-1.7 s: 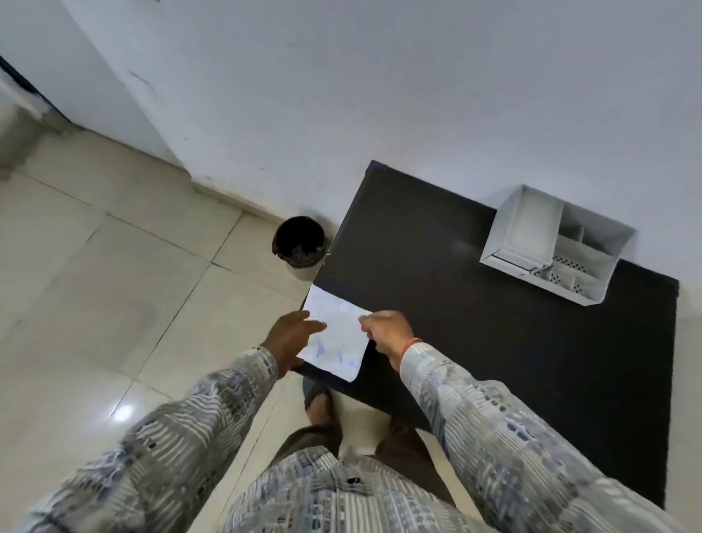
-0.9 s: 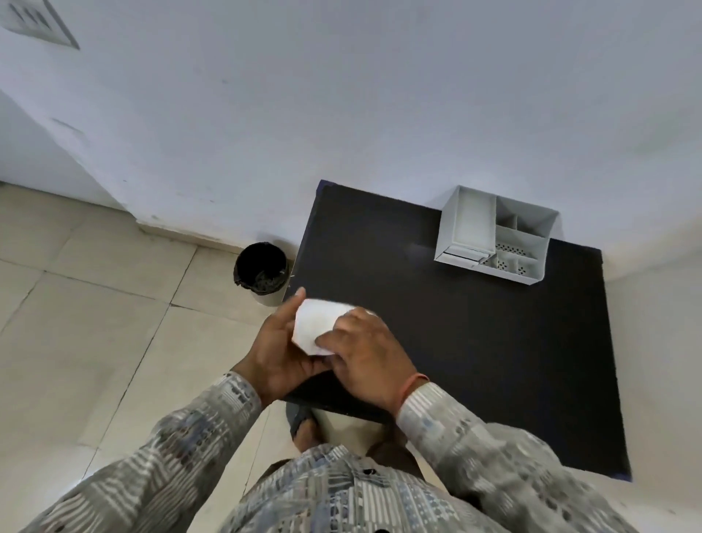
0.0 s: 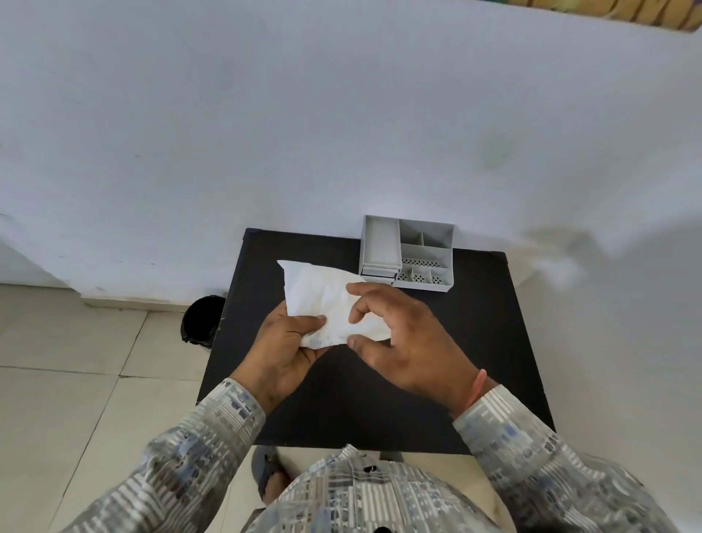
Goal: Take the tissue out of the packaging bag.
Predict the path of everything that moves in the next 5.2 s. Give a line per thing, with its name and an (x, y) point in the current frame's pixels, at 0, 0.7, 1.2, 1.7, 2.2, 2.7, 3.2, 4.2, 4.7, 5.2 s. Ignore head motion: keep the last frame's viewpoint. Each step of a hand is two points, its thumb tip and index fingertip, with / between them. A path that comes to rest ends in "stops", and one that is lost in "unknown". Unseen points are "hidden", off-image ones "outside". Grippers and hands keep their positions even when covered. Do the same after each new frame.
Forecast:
white packaging bag with blue print: (329, 304) (374, 335) (317, 353) (269, 377) (283, 379) (275, 377) (263, 378) (259, 377) (269, 368) (261, 381)
white tissue: hidden hidden hidden hidden hidden hidden hidden (317, 372) (334, 370) (333, 367)
left hand: (326, 319)/(325, 292) (336, 336)/(330, 321) (288, 333)/(291, 333) (239, 372)/(232, 374) (253, 374)/(251, 373) (244, 375)/(243, 376) (219, 383)/(220, 382) (232, 383)/(227, 377) (237, 375)/(239, 368) (229, 384)/(232, 377)
right hand: (350, 341)/(349, 311) (440, 316)/(427, 309) (355, 364)/(339, 360) (352, 376)/(343, 379) (354, 396)/(345, 399) (329, 379)/(329, 381) (313, 372)/(313, 374) (319, 375)/(331, 371) (346, 363)/(351, 370) (355, 364)/(359, 367)

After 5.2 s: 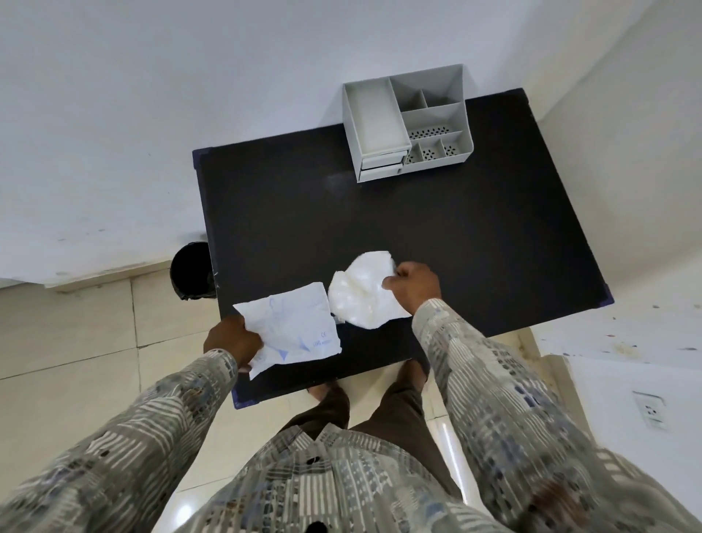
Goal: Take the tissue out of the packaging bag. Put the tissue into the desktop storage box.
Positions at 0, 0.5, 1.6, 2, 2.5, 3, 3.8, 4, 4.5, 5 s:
white packaging bag with blue print: (290, 327) (318, 301) stops
white tissue: (366, 291) (424, 226) (517, 155) (516, 179) (413, 166) (401, 166) (448, 213) (471, 190) (474, 145) (460, 165)
small gray storage box drawer: (384, 162) (384, 162) (384, 162) (384, 162) (384, 162) (384, 162) (384, 162) (384, 162) (383, 161) (392, 177)
left hand: (258, 343)/(256, 334) (330, 290)/(305, 240) (537, 185)/(500, 164) (523, 220)/(478, 176) (429, 188)/(396, 163) (204, 45)/(204, 54) (422, 203)/(412, 214) (389, 172)/(395, 173) (386, 162)/(382, 165) (395, 198)/(395, 199)
right hand: (389, 280)/(395, 282) (443, 204)/(444, 188) (533, 198)/(510, 174) (541, 110)/(521, 91) (478, 151)/(433, 163) (433, 199)/(426, 163) (460, 238)/(460, 212) (485, 210)/(485, 186) (491, 160)/(487, 139) (475, 179)/(471, 158)

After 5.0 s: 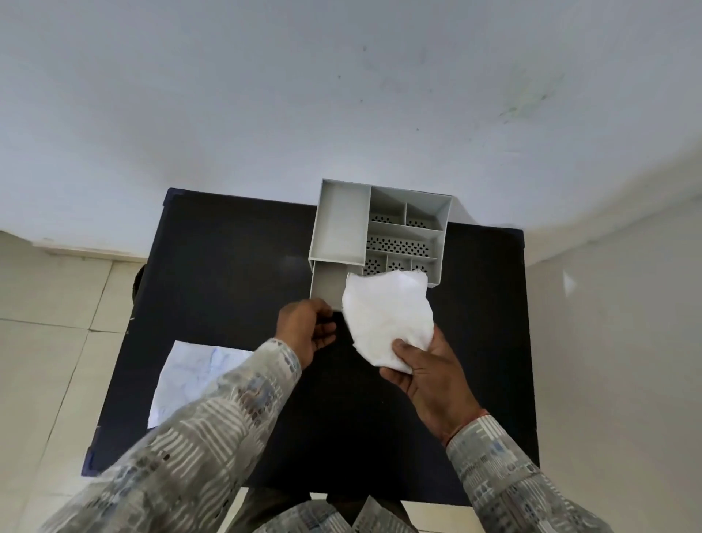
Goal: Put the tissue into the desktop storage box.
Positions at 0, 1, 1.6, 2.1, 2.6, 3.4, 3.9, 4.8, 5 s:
white tissue: (387, 316) (329, 308) (334, 292) (337, 283) (323, 292) (333, 278) (323, 272) hidden hidden
small gray storage box drawer: (330, 291) (325, 300) (325, 300) (325, 300) (325, 302) (329, 290) (327, 281) (328, 266) (334, 267)
left hand: (326, 314)/(329, 313) (315, 327)/(299, 307) (307, 307)/(314, 307) (317, 312)/(324, 293) (329, 337)/(321, 302) (311, 304)/(319, 282) (308, 310)/(317, 276) (246, 356)/(251, 331) (233, 357)/(237, 329)
right hand: (394, 341)/(404, 311) (354, 338)/(358, 305) (349, 315)/(346, 308) (343, 302)/(342, 293) (329, 288)/(324, 266) (345, 320)/(340, 292) (339, 297)/(337, 280) (335, 291)/(327, 280) (303, 310)/(306, 301)

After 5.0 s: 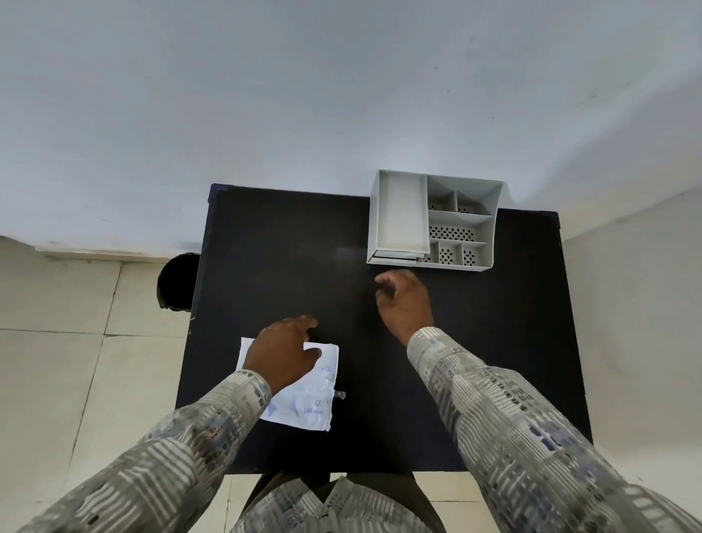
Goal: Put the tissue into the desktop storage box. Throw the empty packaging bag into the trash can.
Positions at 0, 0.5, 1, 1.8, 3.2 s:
white packaging bag with blue print: (296, 390) (269, 391) (305, 386) (129, 418) (192, 289)
left hand: (315, 349)/(310, 322) (303, 393)/(276, 342) (308, 399)/(303, 371) outside/(16, 498) (122, 287)/(121, 286)
right hand: (374, 300)/(374, 291) (308, 372)/(309, 372) (303, 379)/(290, 381) (44, 476)/(46, 439) (163, 292)/(167, 299)

